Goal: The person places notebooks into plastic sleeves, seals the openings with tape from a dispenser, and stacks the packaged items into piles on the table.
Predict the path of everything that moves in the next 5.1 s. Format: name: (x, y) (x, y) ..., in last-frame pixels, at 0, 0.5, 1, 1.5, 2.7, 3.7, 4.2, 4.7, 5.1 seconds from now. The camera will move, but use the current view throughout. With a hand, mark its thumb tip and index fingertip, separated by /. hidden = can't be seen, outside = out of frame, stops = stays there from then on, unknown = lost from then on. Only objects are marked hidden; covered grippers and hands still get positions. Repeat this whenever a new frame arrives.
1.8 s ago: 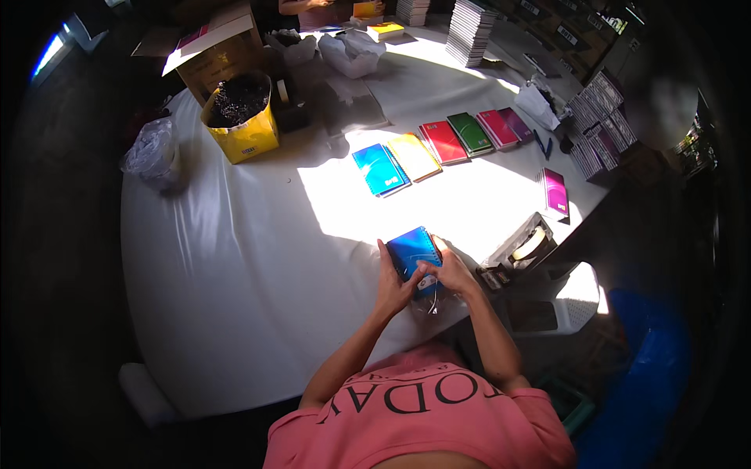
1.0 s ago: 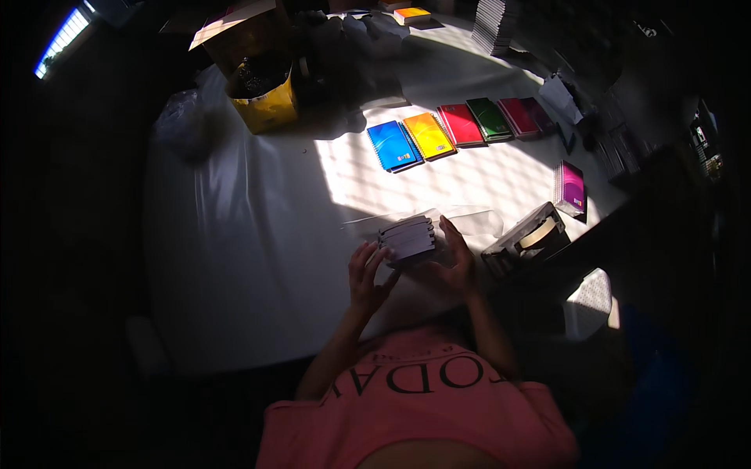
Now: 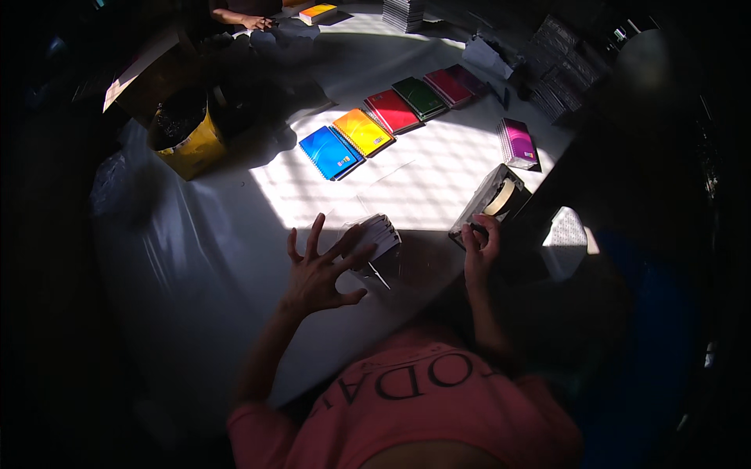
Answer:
left hand: (362, 295)/(371, 251) (350, 292)/(381, 250) (341, 296)/(375, 253) (360, 283)/(377, 251) (355, 255)/(321, 200) (359, 231)/(337, 204) (356, 237)/(356, 228) (371, 262)/(373, 234) (375, 269)/(381, 258)
right hand: (458, 229)/(469, 216) (487, 231)/(486, 230) (396, 252)/(385, 199) (402, 251)/(378, 205) (398, 261)/(381, 208) (373, 235)/(366, 208) (375, 235)/(368, 223) (396, 253)/(386, 252) (486, 227)/(484, 233)

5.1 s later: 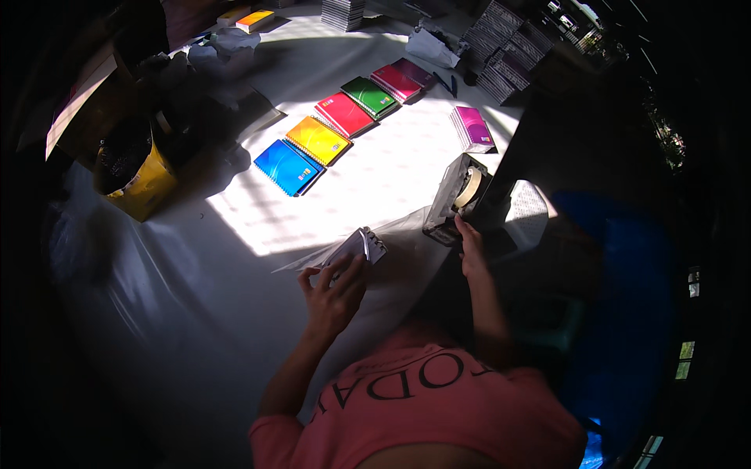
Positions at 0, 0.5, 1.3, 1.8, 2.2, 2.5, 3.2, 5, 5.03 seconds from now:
plastic-wrapped notebook bundle: (358, 252) (357, 253) (361, 254) (358, 245) (354, 269) (351, 271) (355, 262) stops
left hand: (360, 282)/(364, 270) (362, 282)/(369, 273) (359, 284)/(355, 264) (361, 258)/(318, 211) (354, 294)/(319, 261) (354, 306)/(319, 279) (346, 309)/(360, 267) (334, 322)/(371, 269) (335, 322)/(370, 269)
right hand: (455, 216)/(453, 222) (456, 247)/(458, 244) (369, 264)/(372, 284) (356, 296)/(351, 295) (370, 286)/(360, 238) (384, 287)/(375, 263) (382, 245)/(371, 240) (370, 244)/(345, 182) (380, 246)/(349, 188)

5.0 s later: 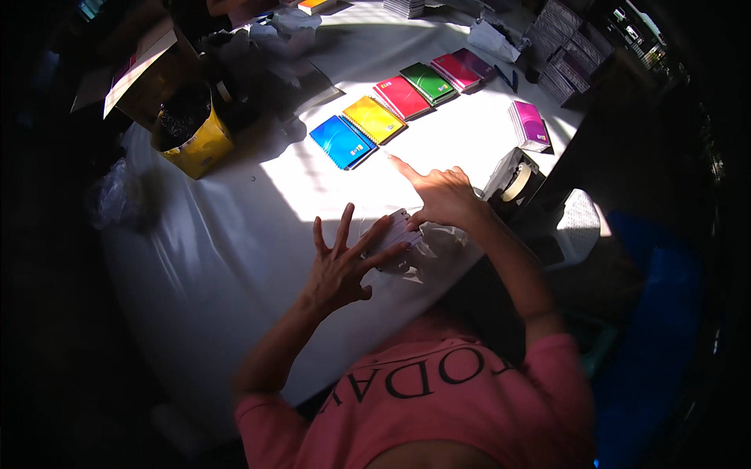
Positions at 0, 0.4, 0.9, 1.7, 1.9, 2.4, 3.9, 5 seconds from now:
plastic-wrapped notebook bundle: (394, 238) (392, 234) (386, 238) (390, 238) (394, 238) (400, 239) (399, 243) (555, 115)
left hand: (363, 295)/(405, 248) (395, 269)/(391, 248) (383, 230)/(361, 220) (390, 258)/(366, 217) (385, 265)/(391, 244) (398, 268)/(400, 263) (398, 278)/(400, 238) (399, 261)/(367, 226)
right hand: (419, 228)/(395, 166) (406, 247)/(398, 234) (385, 246)/(380, 207) (398, 236)/(395, 235) (434, 246)/(421, 244) (510, 205)/(500, 209) (407, 260)/(407, 269) (568, 126)/(558, 110)

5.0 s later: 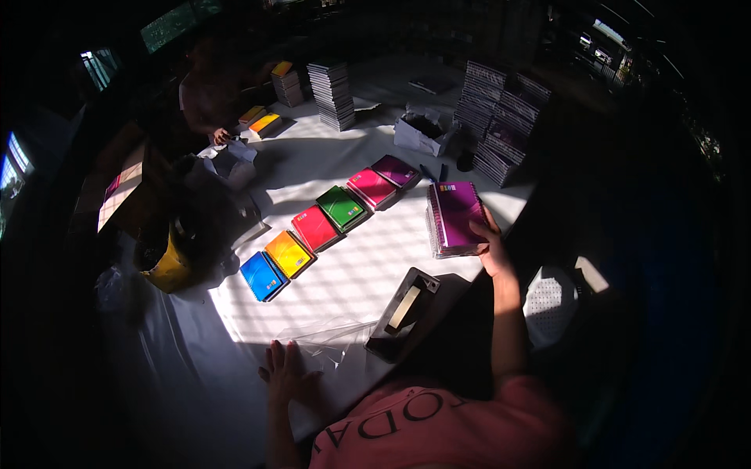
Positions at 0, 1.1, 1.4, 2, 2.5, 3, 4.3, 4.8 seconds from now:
black tape dispenser: (402, 312) (413, 314) (411, 313) (396, 325) stops
blue spiral notebook: (263, 277) (263, 277) (263, 277) (263, 277) (261, 278) (243, 287) hidden hidden
yellow spiral notebook: (289, 253) (289, 253) (289, 253) (289, 253) (289, 253) (279, 244) (326, 284) (323, 250)
red spiral notebook: (316, 229) (316, 229) (316, 229) (316, 229) (316, 229) (316, 229) (300, 290) (309, 269)
left hand: (318, 377)/(289, 346) (343, 358)/(328, 318) (351, 337)/(342, 312) (334, 332)/(313, 313) (270, 287)/(251, 288) (249, 294)/(238, 283) (273, 292)/(293, 271) (286, 259)/(308, 259)
right hand: (472, 226)/(468, 205) (399, 345)/(416, 335) (404, 332)/(422, 321) (390, 360)/(406, 338) (316, 278)/(303, 258) (292, 243)/(290, 239) (316, 251)/(292, 261) (349, 215)/(340, 206)

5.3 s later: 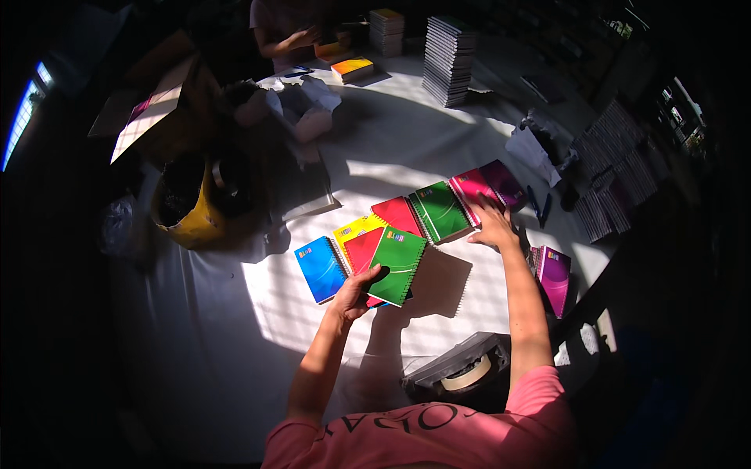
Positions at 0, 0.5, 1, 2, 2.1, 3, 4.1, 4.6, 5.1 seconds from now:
yellow spiral notebook: (358, 231) (357, 231) (362, 227) (363, 228) (364, 228) (353, 224) (333, 230) (284, 242) (344, 223)
red spiral notebook: (363, 252) (363, 247) (363, 244) (358, 244) (361, 241) (346, 244) (322, 256) hidden hidden
green spiral notebook: (395, 266) (396, 266) (395, 265) (414, 254) (414, 255) (393, 236) hidden hidden hidden
pink spiral notebook: (475, 191) (469, 188) (481, 178) (382, 281) (383, 281) hidden hidden hidden hidden
purple spiral notebook: (503, 183) (503, 183) (503, 183) (500, 179) (496, 171) (378, 272) (355, 316) hidden hidden
pink spiral notebook: hidden hidden (473, 199) (473, 199) (473, 199) (446, 190) (333, 256) (293, 263) hidden
green spiral notebook: (441, 211) (441, 211) (441, 211) (441, 211) (441, 211) (441, 211) (360, 270) (323, 272) (383, 252)
red spiral notebook: (397, 215) (397, 215) (397, 215) (397, 215) (397, 215) (397, 215) (397, 215) (391, 214) (357, 263)
left hand: (376, 265)/(389, 263) (372, 258)/(388, 258) (360, 247)/(385, 250) (369, 272)/(380, 269) (368, 266)/(382, 265) (363, 253)/(376, 250) (342, 280)/(346, 267) (308, 279)/(314, 269) (346, 271)/(357, 259)
right hand: (481, 227)/(467, 197) (492, 189)/(492, 179) (490, 198)/(485, 187) (499, 198)/(503, 190) (498, 185)/(500, 180) (457, 216)/(457, 199) (375, 279)/(370, 258) (405, 232)/(402, 217) (449, 208)/(440, 188)

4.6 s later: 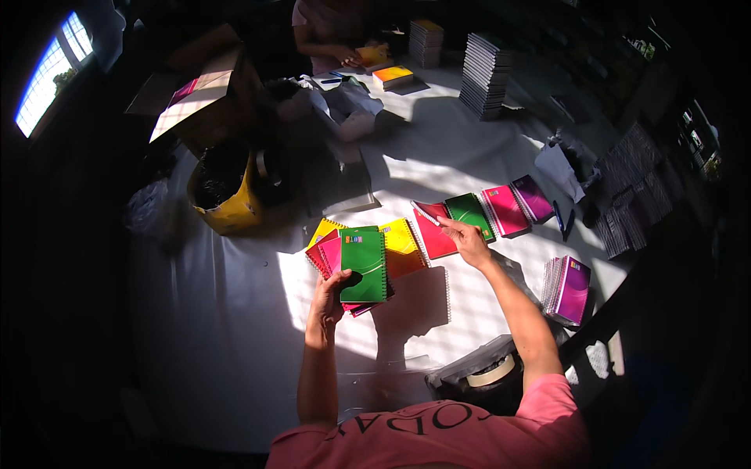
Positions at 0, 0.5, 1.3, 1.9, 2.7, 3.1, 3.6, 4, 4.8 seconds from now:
yellow spiral notebook: (325, 233) (385, 221) (351, 228) hidden hidden hidden hidden hidden hidden
green spiral notebook: (363, 265) (417, 252) (411, 260) hidden hidden hidden hidden hidden hidden
red spiral notebook: (429, 216) (395, 259) (380, 276) (300, 380) hidden hidden hidden hidden hidden
purple spiral notebook: (533, 199) (533, 199) (479, 191) (307, 415) hidden hidden hidden hidden hidden
stack of multicolored notebooks: hidden hidden hidden (320, 414) (315, 371) (315, 356) (320, 359) (318, 359) (326, 353)
left hand: (346, 271)/(351, 262) (384, 266)/(393, 256) (356, 273)/(375, 263) (287, 394)/(314, 392) (319, 397)/(273, 339) (313, 391)/(288, 336) (286, 377)/(269, 363) (301, 377)/(294, 372) (324, 378)/(294, 339)
right hand: (441, 234)/(439, 220) (484, 214)/(476, 195) (490, 227)/(489, 209) (332, 423)/(314, 416) (327, 373)/(329, 335) (324, 353)/(322, 339) (329, 365)/(328, 342) (333, 355)/(325, 342) (339, 361)/(346, 320)

